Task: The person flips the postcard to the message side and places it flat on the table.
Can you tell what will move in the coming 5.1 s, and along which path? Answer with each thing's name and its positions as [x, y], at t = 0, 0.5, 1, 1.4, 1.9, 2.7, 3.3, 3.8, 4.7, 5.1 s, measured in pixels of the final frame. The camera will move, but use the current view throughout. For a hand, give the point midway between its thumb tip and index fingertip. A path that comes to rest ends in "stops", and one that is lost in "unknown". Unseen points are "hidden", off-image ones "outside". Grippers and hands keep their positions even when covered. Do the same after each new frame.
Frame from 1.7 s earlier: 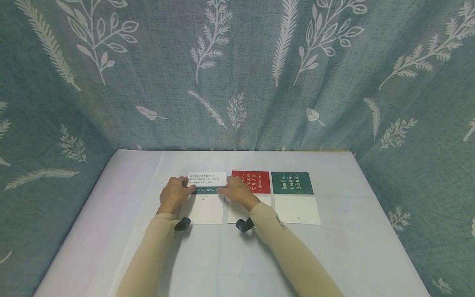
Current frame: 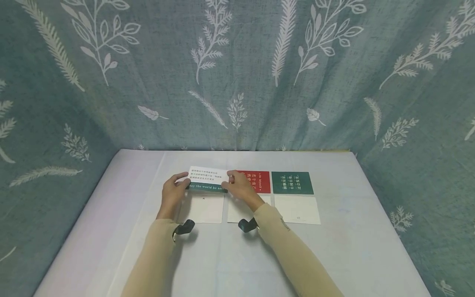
white postcard with teal stripe: [208, 180] [211, 183] [215, 187] [217, 188] [219, 187] [220, 189] [223, 192] [224, 191] [222, 189] [222, 188]
left hand: [182, 175] [183, 181] [188, 187] [189, 189] [192, 189] [194, 191] [196, 193] [195, 193] stops
right hand: [220, 177] [226, 177] [230, 180] [231, 181] [234, 182] [235, 183] stops

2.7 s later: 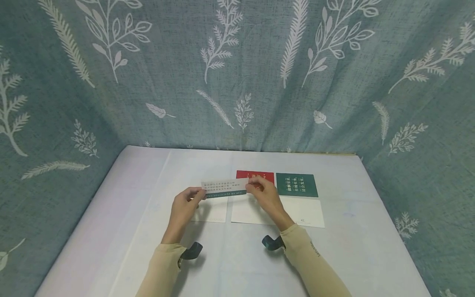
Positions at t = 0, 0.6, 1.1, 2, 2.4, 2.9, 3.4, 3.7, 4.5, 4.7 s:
white postcard with teal stripe: [225, 188] [228, 192] [228, 191] [227, 188] [226, 187] [225, 187] [222, 186] [217, 181] [213, 174] [213, 176]
left hand: [199, 190] [201, 192] [200, 192] [198, 189] [199, 188] [197, 188] [194, 186] [189, 179] [190, 171] [190, 172]
right hand: [240, 183] [244, 184] [244, 186] [244, 184] [244, 184] [241, 185] [239, 184] [233, 181] [226, 176] [225, 180]

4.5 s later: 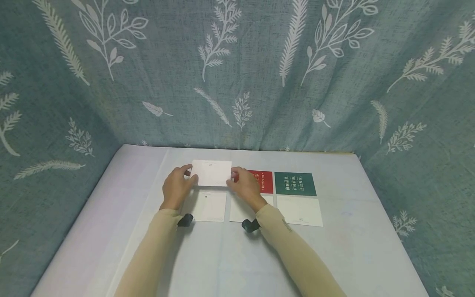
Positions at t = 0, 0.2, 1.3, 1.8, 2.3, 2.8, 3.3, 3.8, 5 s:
left hand: [188, 170] [188, 172] [189, 177] [188, 176] [190, 182] [200, 185] [220, 181] [227, 178] [231, 183]
right hand: [224, 175] [223, 179] [222, 183] [223, 179] [231, 179] [251, 181] [266, 182] [270, 183] [264, 184]

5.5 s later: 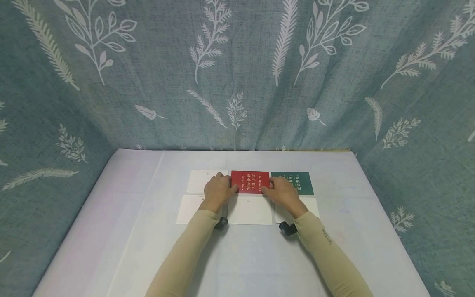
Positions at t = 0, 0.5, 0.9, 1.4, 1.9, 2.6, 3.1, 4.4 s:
red postcard: [250, 182] [249, 180] [250, 180] [252, 184] [252, 189] stops
right hand: [259, 183] [260, 181] [263, 178] [267, 182] [268, 186] [266, 193] [267, 194] [267, 190]

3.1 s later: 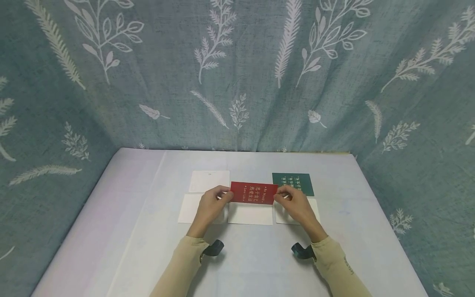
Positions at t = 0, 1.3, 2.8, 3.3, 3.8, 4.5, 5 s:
red postcard: [253, 193] [253, 191] [251, 187] [253, 179] [253, 174] [252, 179] [250, 182]
left hand: [226, 191] [224, 190] [223, 184] [225, 178] [226, 174] [228, 180] [227, 184]
right hand: [269, 194] [268, 190] [268, 187] [268, 180] [268, 175] [265, 181] [262, 184]

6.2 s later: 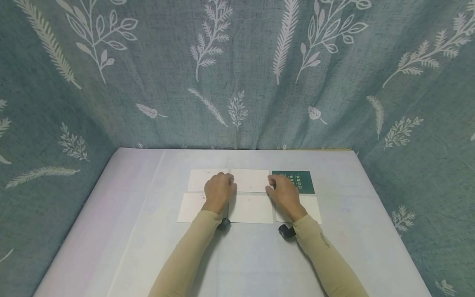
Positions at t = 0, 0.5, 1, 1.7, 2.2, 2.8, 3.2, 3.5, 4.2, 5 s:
dark green postcard: [293, 181] [293, 181] [293, 181] [293, 181] [293, 181] [293, 182] [293, 182] [294, 182] [292, 174] [282, 185]
left hand: [226, 182] [228, 180] [247, 181] [265, 181] [268, 182] [268, 183] [269, 182] [270, 181] [266, 169] [254, 177]
right hand: [262, 182] [272, 177] [292, 177] [304, 182] [304, 183] [304, 183] [303, 183] [304, 182] [307, 175] [299, 185]

